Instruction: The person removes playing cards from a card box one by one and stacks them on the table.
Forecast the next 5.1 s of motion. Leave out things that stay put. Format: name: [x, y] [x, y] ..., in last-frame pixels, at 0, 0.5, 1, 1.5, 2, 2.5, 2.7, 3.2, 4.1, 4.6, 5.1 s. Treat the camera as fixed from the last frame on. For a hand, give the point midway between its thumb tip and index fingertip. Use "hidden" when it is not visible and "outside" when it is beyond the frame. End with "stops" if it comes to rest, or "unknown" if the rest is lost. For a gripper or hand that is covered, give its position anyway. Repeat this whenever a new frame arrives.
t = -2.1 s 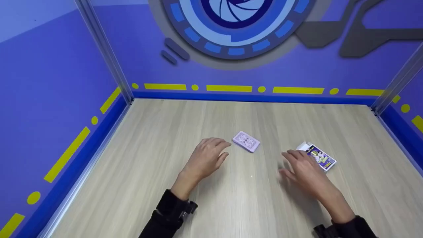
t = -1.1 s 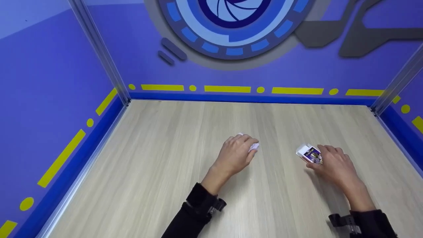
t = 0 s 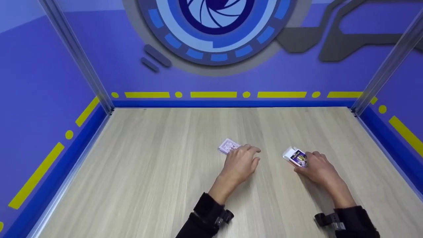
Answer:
purple playing card box: [299, 159] [291, 155] [280, 151] [276, 147] [277, 147] [283, 150] [283, 151] [283, 152] [288, 152] [291, 152] [287, 156]
left hand: [261, 156] [261, 154] [261, 149] [264, 145] [264, 144] [266, 146] [267, 147] [266, 149] [262, 144] [259, 150] [265, 158]
right hand: [303, 164] [295, 161] [284, 155] [276, 153] [276, 154] [279, 156] [280, 157] [279, 158] [282, 157] [285, 157] [281, 160]

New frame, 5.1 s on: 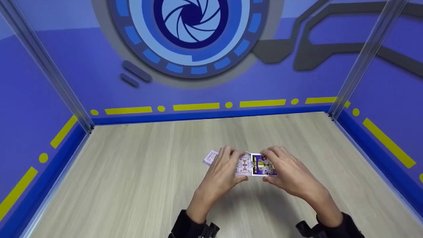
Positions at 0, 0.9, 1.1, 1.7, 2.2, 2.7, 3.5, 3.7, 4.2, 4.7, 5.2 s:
purple playing card box: [264, 165] [276, 159] [277, 159] [275, 161] [276, 161] [275, 162] stops
stack of pink-backed playing cards: [211, 158] [211, 158] [211, 158] [211, 158] [211, 158] [211, 158] [233, 163] stops
pink-backed playing card: [242, 165] [230, 158] [228, 159] [230, 159] [230, 161] [230, 161] [230, 161] [232, 161] [231, 162] [234, 162] [235, 163]
left hand: [249, 168] [223, 158] [221, 160] [222, 160] [222, 162] [223, 162] [221, 167] [222, 167] [221, 168] [227, 168] [225, 168]
right hand: [264, 169] [276, 163] [277, 163] [275, 165] [275, 165] [275, 166] stops

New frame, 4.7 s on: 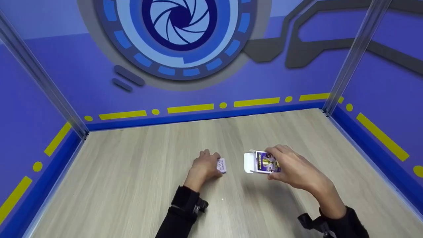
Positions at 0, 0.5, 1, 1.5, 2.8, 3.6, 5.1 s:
purple playing card box: [268, 163] [268, 163] [268, 164] [266, 158] [259, 155] [263, 153] [269, 148]
stack of pink-backed playing cards: [220, 167] [221, 168] [207, 171] stops
pink-backed playing card: [220, 165] [221, 166] [206, 167] [206, 167] [206, 167] [206, 167] hidden
pink-backed playing card: hidden hidden hidden hidden hidden [240, 152] [217, 150]
left hand: [222, 169] [220, 169] [222, 164] [245, 151] [247, 151] [238, 148] [219, 151]
right hand: [268, 167] [268, 168] [268, 169] [266, 162] [260, 159] [262, 156] [270, 150]

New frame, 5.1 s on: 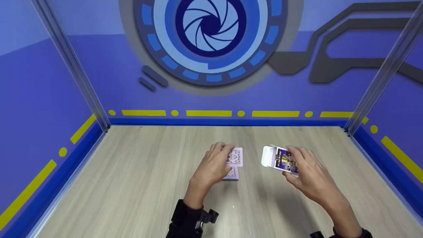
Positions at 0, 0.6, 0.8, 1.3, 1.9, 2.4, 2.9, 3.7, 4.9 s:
purple playing card box: [286, 161] [286, 161] [286, 161] [285, 163] [284, 163] [284, 163] [283, 164] [285, 162] [271, 166]
pink-backed playing card: [233, 157] [230, 167] [229, 169] [232, 173] [233, 173] [233, 171] [233, 171] [218, 173] [218, 173]
left hand: [234, 158] [229, 168] [230, 171] [230, 175] [231, 175] [232, 173] [231, 173] [243, 145] [258, 165]
right hand: [287, 163] [288, 164] [286, 164] [285, 165] [285, 166] [285, 167] [285, 167] [285, 165] [271, 169]

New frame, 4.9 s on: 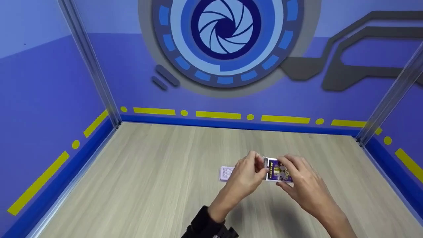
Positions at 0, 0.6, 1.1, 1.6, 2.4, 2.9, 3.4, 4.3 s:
purple playing card box: [280, 171] [280, 171] [284, 169] [281, 172] [292, 167] stops
pink-backed playing card: hidden [267, 170] [266, 165] [264, 170] [252, 156] [242, 163] [241, 170] [242, 174]
left hand: [266, 169] [264, 167] [262, 162] [263, 173] [248, 159] [239, 166] [237, 172] [238, 176]
right hand: [280, 174] [280, 175] [283, 173] [281, 175] [292, 169] stops

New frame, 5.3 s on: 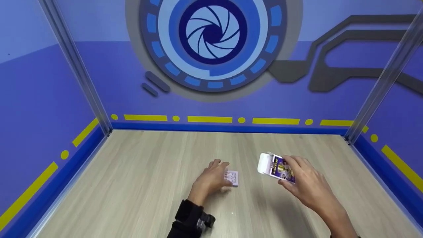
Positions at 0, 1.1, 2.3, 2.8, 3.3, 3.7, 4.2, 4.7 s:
purple playing card box: [282, 169] [278, 171] [272, 173] [272, 174] [274, 173] [276, 172] stops
pink-backed playing card: hidden hidden hidden hidden [255, 168] [253, 168] [253, 170] [243, 162]
left hand: [232, 175] [259, 165] [260, 171] [259, 169] [253, 163] [253, 168] [256, 172] [243, 163]
right hand: [282, 171] [279, 173] [272, 177] [272, 177] [273, 175] [275, 174] [274, 175] [279, 174]

